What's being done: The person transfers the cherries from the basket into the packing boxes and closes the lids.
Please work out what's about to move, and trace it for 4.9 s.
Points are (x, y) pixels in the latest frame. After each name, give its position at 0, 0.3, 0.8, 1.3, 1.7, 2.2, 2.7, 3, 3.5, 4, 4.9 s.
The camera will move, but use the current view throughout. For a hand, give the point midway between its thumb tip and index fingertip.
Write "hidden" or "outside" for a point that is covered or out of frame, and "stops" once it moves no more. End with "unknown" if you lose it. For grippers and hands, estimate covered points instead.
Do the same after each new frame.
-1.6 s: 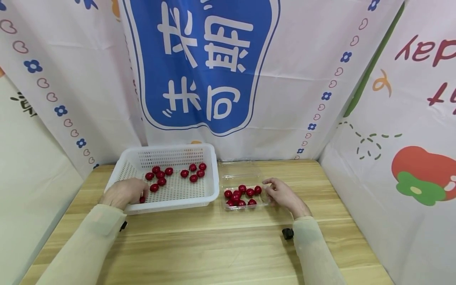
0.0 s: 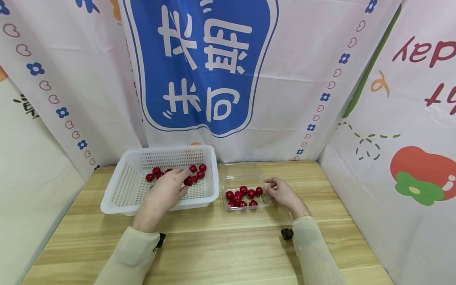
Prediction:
red cherry: (188, 181) (197, 181) (214, 183) (231, 188) (240, 195) stops
left hand: (184, 181) (192, 181) (209, 183) (226, 187) (233, 192) (225, 184) (198, 174) (184, 174) (168, 178) (158, 185) (153, 194)

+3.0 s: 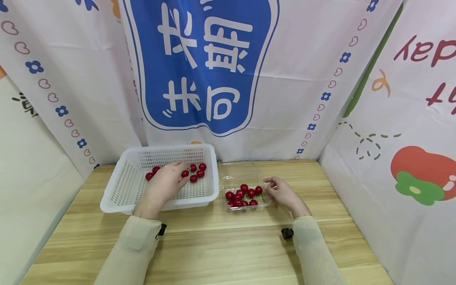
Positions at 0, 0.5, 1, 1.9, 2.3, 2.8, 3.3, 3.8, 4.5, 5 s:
red cherry: hidden hidden hidden (157, 192) (164, 187) (181, 180) (195, 179) (213, 180) (231, 182) (234, 188)
left hand: (184, 173) (168, 177) (158, 184) (153, 193) (162, 188) (180, 181) (191, 180) (209, 179) (228, 182) (227, 179)

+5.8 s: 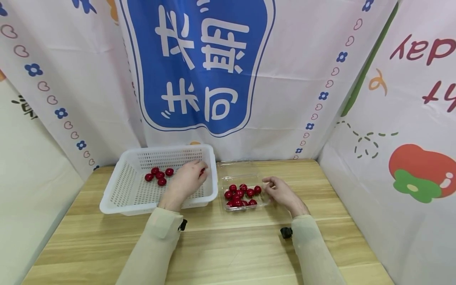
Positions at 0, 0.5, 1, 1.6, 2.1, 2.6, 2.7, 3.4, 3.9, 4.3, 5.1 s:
red cherry: (193, 179) (193, 179) (194, 183) (192, 189) (194, 185) (196, 179) (197, 178) (215, 176) (232, 184) (235, 187) (240, 193)
left hand: (201, 170) (195, 182) (192, 186) (188, 194) (190, 188) (193, 182) (194, 181) (210, 177) (227, 184) (236, 189) (237, 187)

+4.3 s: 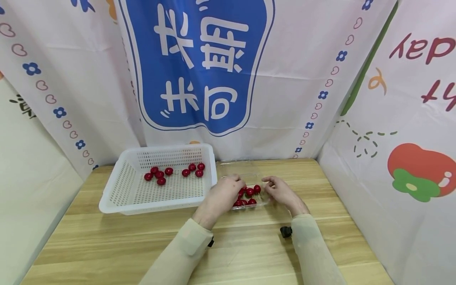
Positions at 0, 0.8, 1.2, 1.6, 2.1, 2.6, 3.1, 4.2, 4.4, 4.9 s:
red cherry: (161, 180) (161, 180) (161, 180) (161, 180) (163, 182) (164, 183) (166, 184) (175, 179) (180, 177) (193, 177)
left hand: (236, 188) (237, 187) (224, 178) (199, 173) (183, 173) (168, 179) (164, 186) (173, 181) (177, 178) (189, 176)

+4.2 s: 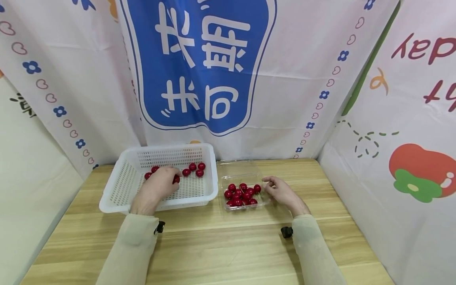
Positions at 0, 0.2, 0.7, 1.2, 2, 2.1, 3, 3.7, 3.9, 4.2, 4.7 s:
red cherry: (176, 179) (180, 177) (194, 177) (209, 177) (234, 186) (236, 186) (251, 195) (248, 200) stops
left hand: (174, 180) (177, 177) (190, 176) (205, 176) (229, 185) (231, 185) (246, 193) (227, 177) (218, 173) (205, 169) (201, 176)

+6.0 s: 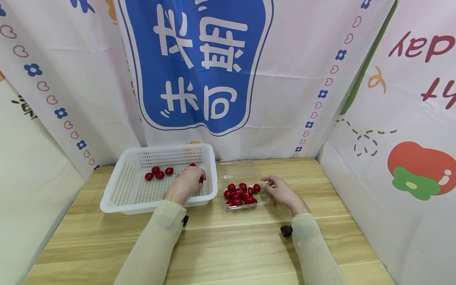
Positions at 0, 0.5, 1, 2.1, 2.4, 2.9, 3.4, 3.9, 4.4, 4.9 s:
red cherry: (201, 180) (201, 176) (209, 176) (237, 187) stops
red cherry: (199, 167) (199, 167) (199, 167) (199, 167) (199, 167) (199, 167) (199, 167) (200, 175) (199, 181) (201, 178)
left hand: (198, 183) (199, 177) (207, 175) (230, 192) (229, 186) (211, 170) (198, 171) (198, 175) (196, 182) (197, 180)

